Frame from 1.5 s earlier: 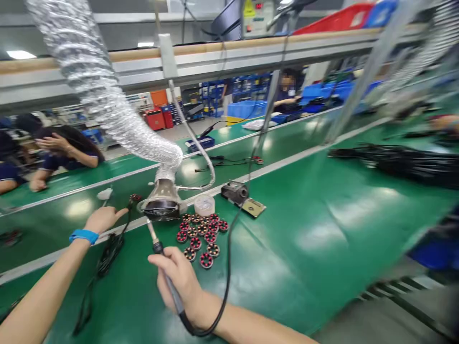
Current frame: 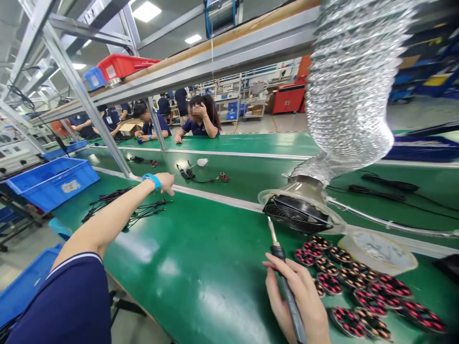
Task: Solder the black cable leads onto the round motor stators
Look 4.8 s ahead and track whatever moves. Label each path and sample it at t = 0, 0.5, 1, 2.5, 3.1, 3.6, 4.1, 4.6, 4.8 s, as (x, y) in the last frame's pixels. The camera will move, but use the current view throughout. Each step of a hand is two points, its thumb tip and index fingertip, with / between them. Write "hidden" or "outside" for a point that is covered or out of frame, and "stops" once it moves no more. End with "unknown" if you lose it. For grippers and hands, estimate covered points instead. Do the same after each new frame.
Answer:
soldering iron: (285, 282) (289, 287) (334, 328) outside (262, 263) (254, 252) stops
bundled black cable: (142, 211) (112, 219) (111, 179) (155, 228) (159, 232) stops
bundled black cable: (138, 215) (106, 223) (109, 182) (151, 233) (155, 237) stops
round red motor stator: hidden hidden (303, 291) (299, 318) (251, 262) (240, 247) stops
thin solder wire: (211, 91) (161, 162) (142, 151) (202, 190) (214, 185) (232, 185) (223, 186) stops
left hand: (174, 194)/(167, 189) (147, 209)/(146, 210) (109, 187)/(109, 187) (213, 252)/(198, 244) (231, 226)/(218, 234) (234, 237)/(235, 242) (235, 233)/(230, 238) (234, 244)/(231, 248) (236, 238)/(232, 242)
right hand: (272, 269)/(267, 253) (280, 269)/(269, 252) (319, 322)/(305, 288) (304, 336)/(293, 301) (248, 269)/(246, 245) (242, 257)/(239, 234) stops

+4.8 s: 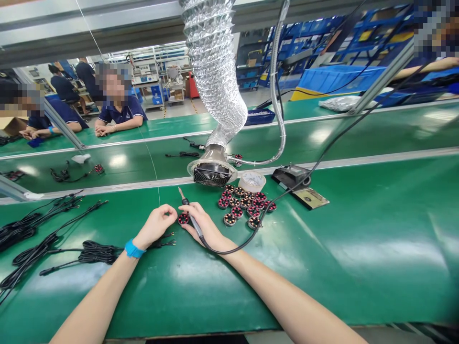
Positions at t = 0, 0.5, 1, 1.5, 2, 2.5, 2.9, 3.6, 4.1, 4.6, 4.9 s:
bundled black cable: (98, 248) (98, 248) (98, 248) (98, 248) (98, 248) (98, 248) (98, 248) (98, 248) (107, 244) stops
thin solder wire: (156, 175) (176, 172) (162, 176) (148, 177) (157, 176) (158, 175) (151, 177) (147, 181) (153, 178) (158, 179) (152, 180)
left hand: (177, 214)/(175, 218) (181, 225)/(181, 226) (176, 222)/(176, 225) (176, 212)/(174, 217) (179, 216)/(177, 222) (177, 213)/(178, 217) (173, 211)/(172, 216) (167, 238)/(160, 241) (175, 221)/(176, 220) (179, 221)/(180, 224) (178, 218)/(178, 223)

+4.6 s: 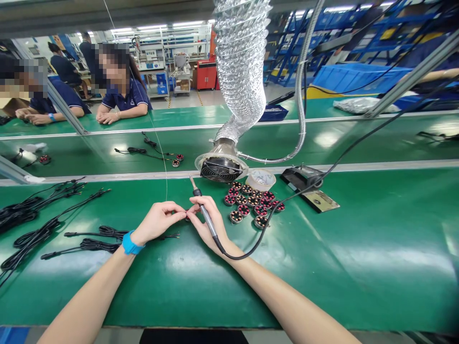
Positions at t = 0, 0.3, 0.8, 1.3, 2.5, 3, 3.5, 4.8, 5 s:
soldering iron: (204, 210) (205, 211) (198, 214) (199, 217) (222, 216) stops
right hand: (191, 212)/(191, 201) (190, 212)/(192, 200) (190, 213)/(183, 203) (192, 215)/(183, 206) (201, 209)/(196, 213) stops

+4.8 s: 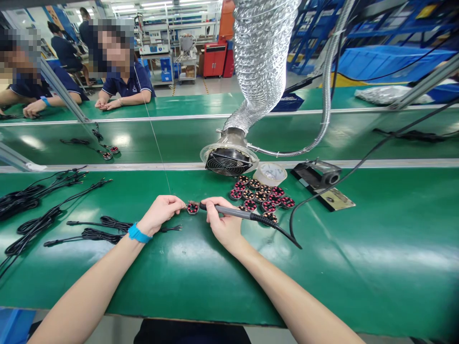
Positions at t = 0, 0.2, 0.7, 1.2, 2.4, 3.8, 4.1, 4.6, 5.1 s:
soldering iron: (229, 210) (228, 210) (200, 204) (199, 208) (233, 210) (233, 213) (233, 213) (204, 207) (200, 208)
thin solder wire: (164, 167) (163, 167) (164, 167) (168, 166) (160, 168) (161, 169) (162, 169) (167, 169) (175, 168)
right hand: (208, 202)/(202, 205) (207, 201)/(202, 205) (191, 204)/(184, 192) (192, 206)/(183, 194) (211, 201)/(205, 205) (210, 206)/(204, 209) (210, 204)/(204, 208) (194, 205)/(189, 192) (194, 207)/(185, 195)

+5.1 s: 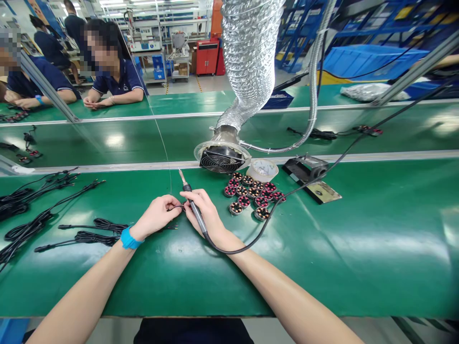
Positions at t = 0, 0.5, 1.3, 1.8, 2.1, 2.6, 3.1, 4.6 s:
soldering iron: (194, 206) (193, 210) (230, 216) (228, 219) (228, 219) (231, 214) (222, 211) (208, 204)
round red motor stator: (185, 206) (186, 207) (188, 206) (188, 206) (188, 206) (188, 206) (188, 206) (196, 200)
thin solder wire: (169, 167) (164, 168) (164, 169) (165, 170) (165, 170) (166, 170) (165, 171) (178, 160)
right hand: (188, 205)/(179, 193) (188, 209)/(178, 198) (208, 208)/(202, 215) (206, 211)/(199, 218) (205, 210)/(199, 218) (209, 206)/(202, 210) (205, 200)/(198, 202) (196, 206)/(196, 189)

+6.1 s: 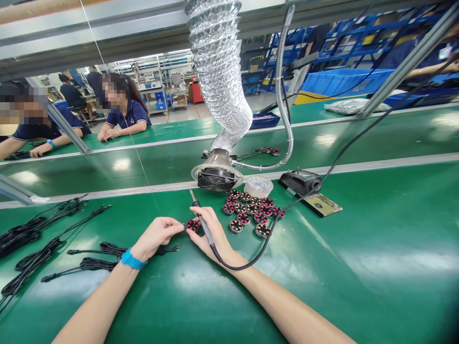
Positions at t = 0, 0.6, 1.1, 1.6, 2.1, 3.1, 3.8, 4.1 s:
soldering iron: (203, 222) (200, 222) (199, 224) (196, 227) (191, 229) (215, 231) (235, 236) (218, 239)
bundled black cable: (113, 249) (113, 249) (113, 249) (113, 250) (114, 250) (100, 254) (112, 247) (99, 243)
round red motor stator: (193, 226) (192, 226) (192, 227) (189, 228) (182, 221) (170, 209) stops
thin solder wire: (146, 180) (148, 180) (150, 182) (149, 182) (150, 184) (109, 179) (110, 195) (127, 184)
left hand: (186, 225)/(181, 232) (185, 222)/(180, 230) (184, 221)/(179, 231) (185, 223)/(178, 232) (189, 228)/(183, 238) (140, 199)/(147, 203) (124, 235)/(123, 242) (149, 218)/(154, 226)
right hand: (191, 230)/(190, 209) (189, 233)/(188, 212) (191, 233)/(187, 212) (191, 230)/(182, 216) (191, 231)/(178, 220) (217, 231)/(200, 221) (241, 241)/(222, 226) (227, 247)/(202, 229)

